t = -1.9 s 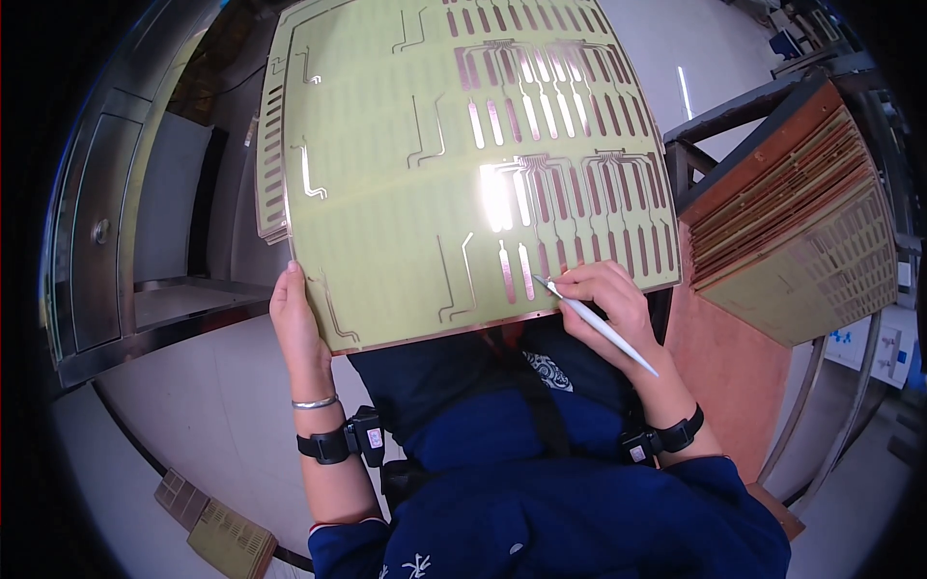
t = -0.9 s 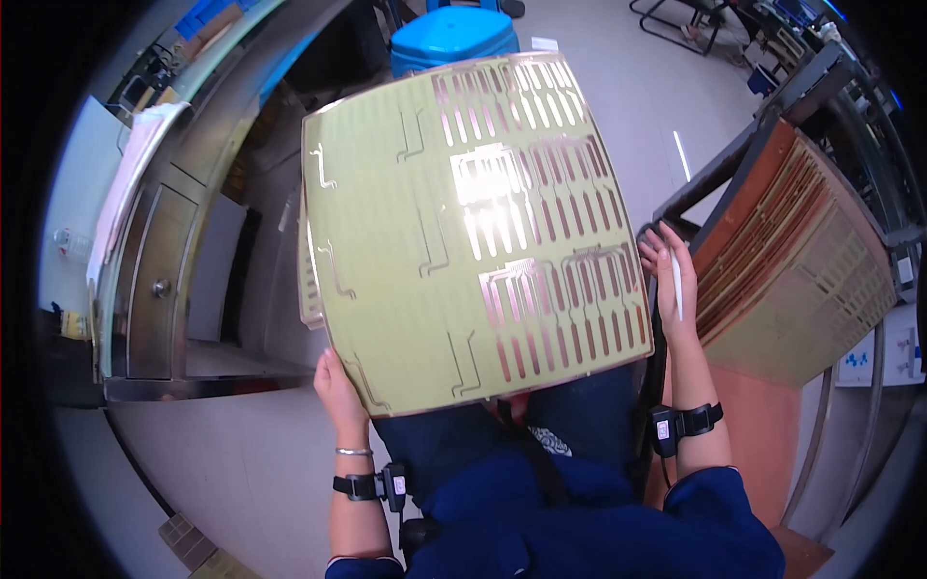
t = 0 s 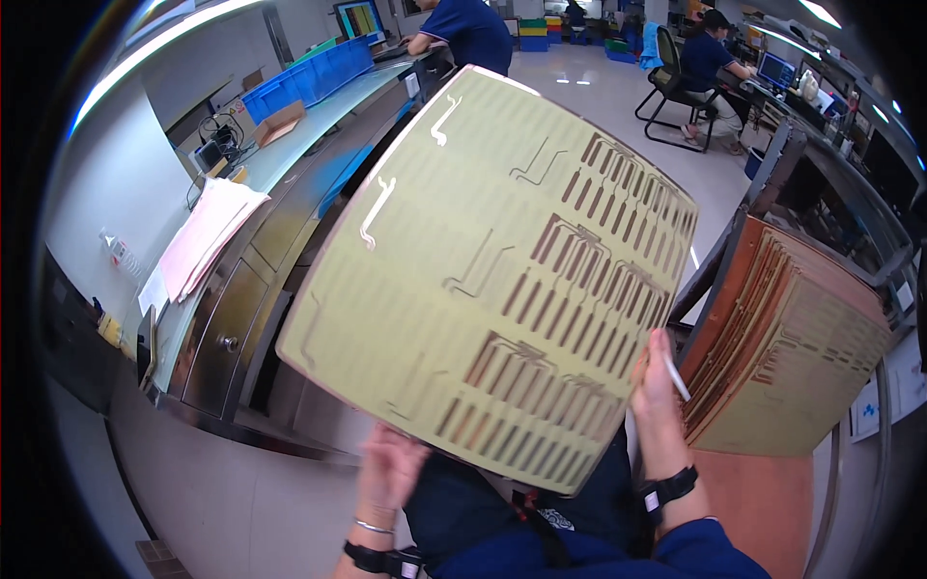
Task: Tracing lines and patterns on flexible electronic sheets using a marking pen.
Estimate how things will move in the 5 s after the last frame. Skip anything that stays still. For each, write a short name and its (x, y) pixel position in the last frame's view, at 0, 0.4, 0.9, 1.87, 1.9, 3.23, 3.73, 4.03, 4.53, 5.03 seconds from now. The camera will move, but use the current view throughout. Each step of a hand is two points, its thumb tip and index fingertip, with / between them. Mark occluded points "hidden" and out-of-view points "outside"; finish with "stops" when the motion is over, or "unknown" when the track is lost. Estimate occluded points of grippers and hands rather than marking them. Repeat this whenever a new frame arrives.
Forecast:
green circuit sheet with copper traces: (500, 275) (485, 337) (484, 385) (494, 374) (494, 375) (473, 401) stops
white pen-shaped tool: (675, 375) (718, 409) (703, 425) (621, 383) (620, 383) hidden hidden hidden (605, 429) (585, 446)
left hand: (354, 438)/(383, 402) (353, 436)/(365, 421) (338, 437)/(356, 435) (338, 447)/(349, 447) (338, 447)/(348, 447) unknown
right hand: (653, 333)/(642, 330) (704, 375)/(689, 361) (684, 401)/(677, 390) (594, 367)/(594, 358) (594, 367)/(594, 358) unknown

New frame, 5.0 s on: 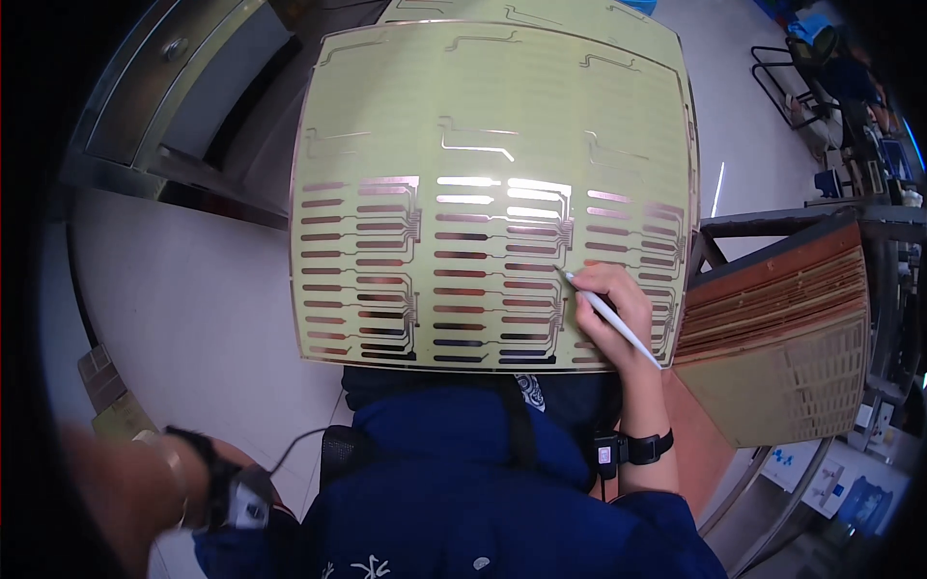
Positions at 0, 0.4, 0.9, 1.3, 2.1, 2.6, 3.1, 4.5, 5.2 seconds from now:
left hand: (129, 421)/(124, 245) (290, 230)/(290, 213) (294, 228)/(305, 234) stops
right hand: (582, 298)/(582, 283) (580, 297)/(580, 285) (579, 295)/(579, 283) (576, 293)/(577, 279) (582, 292)/(582, 277) (590, 283)/(591, 264) (586, 278)/(589, 259) (599, 278)/(605, 264) (592, 285)/(599, 273)

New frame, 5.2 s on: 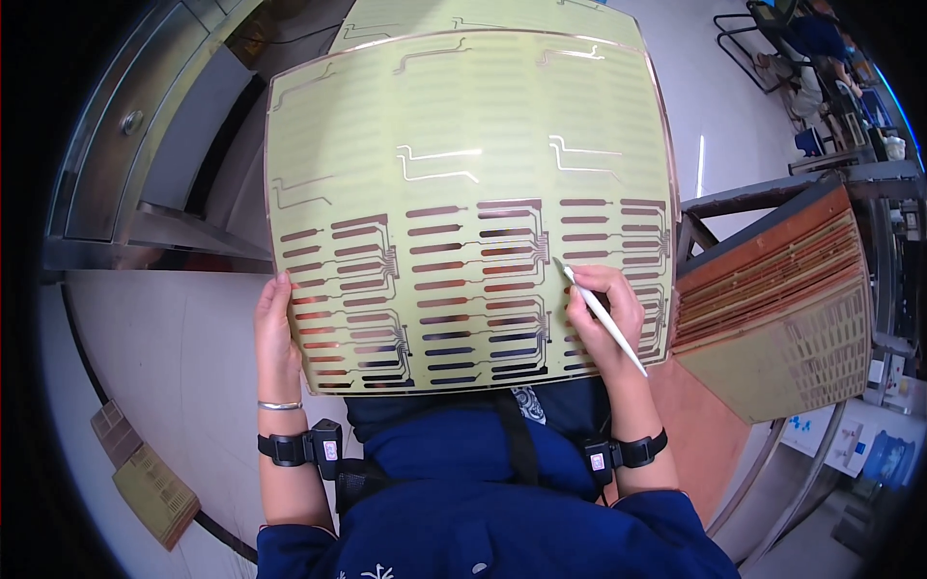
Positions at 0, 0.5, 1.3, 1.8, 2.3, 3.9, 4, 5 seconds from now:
green circuit sheet with copper traces: (472, 203) (472, 200) (494, 210) (485, 202) (473, 193) (496, 165) (498, 164) (460, 139)
white pen-shaped tool: (603, 316) (603, 315) (676, 346) (696, 328) (697, 319) (734, 269) (734, 272) (333, 123)
left hand: (281, 273)/(294, 279) (282, 274)/(294, 276) (275, 311)/(300, 307) (265, 297)/(305, 294) (288, 298)/(318, 297) (276, 239)/(304, 254) (275, 226)/(302, 241) (316, 179)/(328, 185)
right hand: (575, 291)/(581, 279) (576, 287)/(583, 278) (672, 312)/(671, 299) (697, 294)/(698, 280) (701, 292)/(699, 275) (727, 222)/(712, 232) (728, 225)/(713, 235) (331, 127)/(300, 106)

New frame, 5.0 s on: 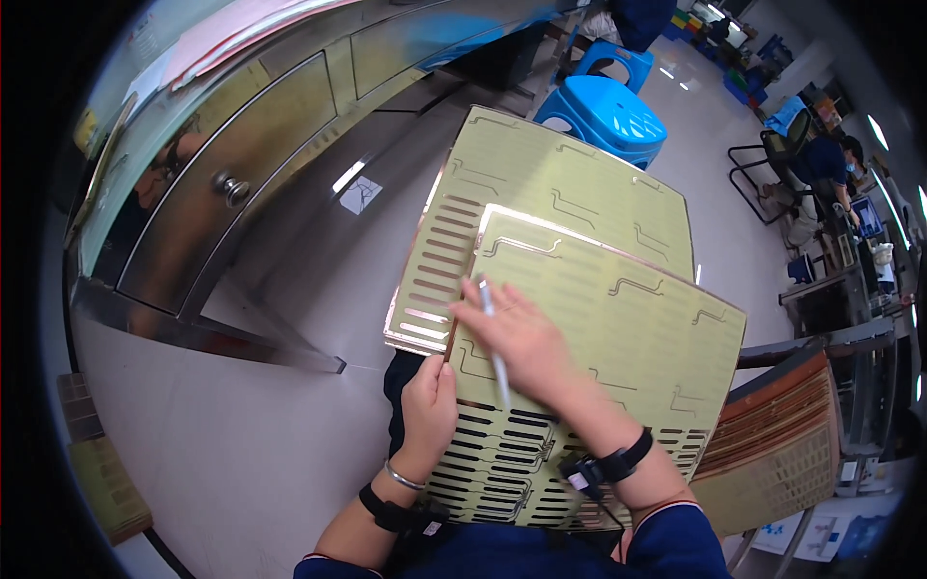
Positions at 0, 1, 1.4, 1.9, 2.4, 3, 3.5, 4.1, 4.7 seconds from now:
white pen-shaped tool: (494, 340) (615, 303) (615, 303) (597, 301) (598, 299) (622, 305) (620, 302) (585, 290) (572, 305)
right hand: (485, 336)/(462, 306) (589, 278)/(593, 265) (589, 278)/(591, 268) (568, 281)/(573, 268) (568, 273)/(573, 265) (594, 279)/(600, 271) (590, 277)/(596, 269) (552, 267)/(555, 258) (538, 291)/(539, 273)

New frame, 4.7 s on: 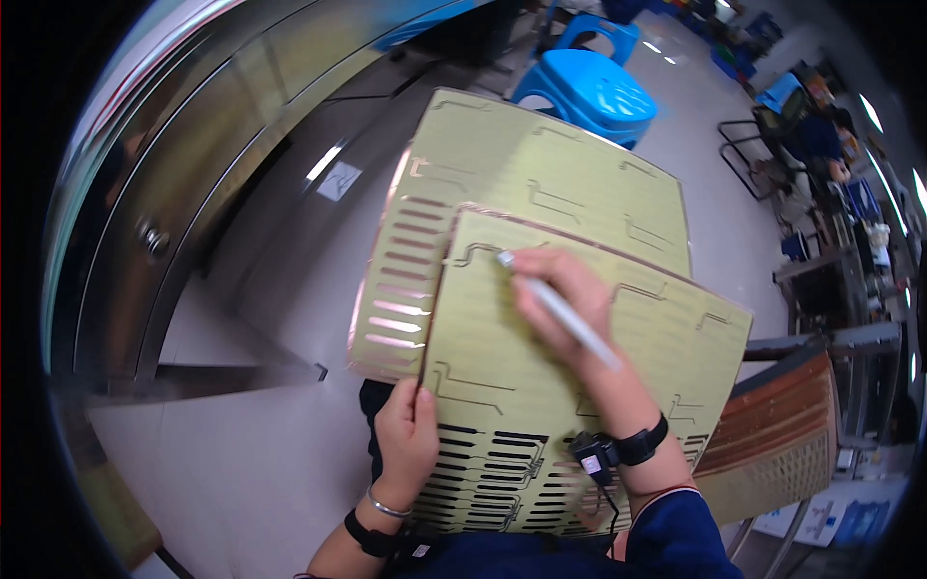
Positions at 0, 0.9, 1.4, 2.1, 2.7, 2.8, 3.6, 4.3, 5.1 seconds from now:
green circuit sheet with copper traces: (577, 382) (580, 389) (578, 404) (579, 404) (582, 406) (582, 406) (581, 405) (590, 404) (591, 412)
white pen-shaped tool: (558, 307) (588, 256) (656, 345) (729, 401) (698, 327) (698, 327) (698, 323) (691, 310) (742, 408)
left hand: (424, 391)/(429, 393) (427, 386)/(435, 390) (413, 381)/(425, 389) (407, 371)/(422, 379) (407, 379)/(417, 387) (407, 380)/(416, 389) (410, 383)/(421, 392) (418, 383)/(427, 386) (399, 375)/(422, 376)
right hand: (516, 291)/(514, 270) (541, 248)/(547, 244) (655, 328)/(655, 302) (713, 375)/(710, 365) (661, 303)/(670, 299) (661, 303)/(670, 300) (664, 297)/(673, 295) (654, 285)/(659, 281) (748, 388)/(761, 373)

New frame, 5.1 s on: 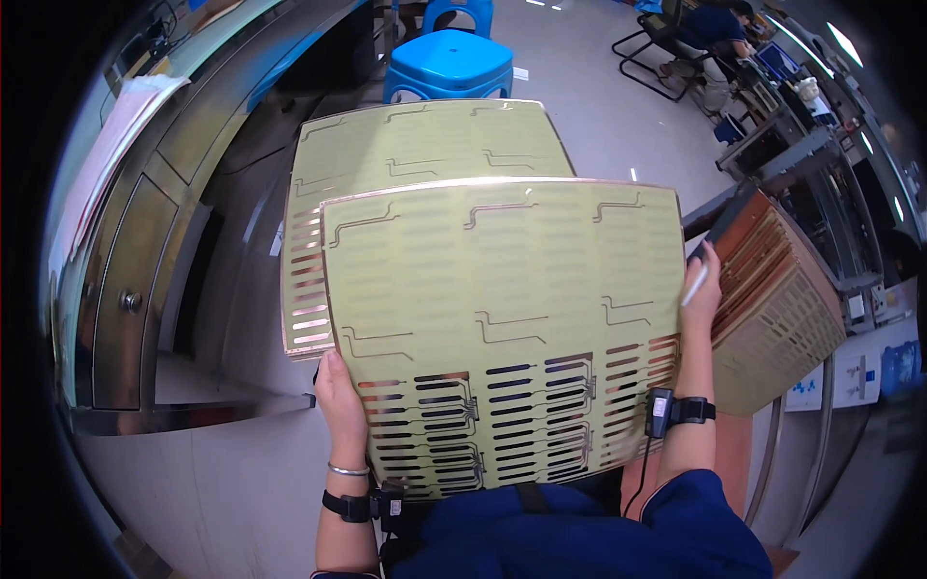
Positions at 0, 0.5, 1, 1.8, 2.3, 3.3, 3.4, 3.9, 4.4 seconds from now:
green circuit sheet with copper traces: (510, 333) (513, 329) (523, 331) (528, 323) (536, 302) (524, 337) (520, 334) (518, 327) (506, 307)
white pen-shaped tool: (695, 282) (475, 407) (690, 336) (710, 326) (731, 290) hidden hidden hidden (723, 380)
left hand: (327, 355)/(354, 354) (335, 346)/(353, 351) (333, 346)/(349, 358) (320, 345)/(334, 340) (282, 323)/(295, 317) (371, 389)/(351, 373) (363, 402)/(357, 387) (372, 424)/(390, 410) (363, 393)/(383, 388)
right hand: (692, 260)/(700, 241) (479, 385)/(469, 361) (691, 309)/(700, 292) (686, 302)/(674, 294) (708, 262)/(698, 257) (673, 330)/(659, 315) (673, 329)/(659, 314) (687, 333)/(676, 314) (713, 364)/(705, 345)

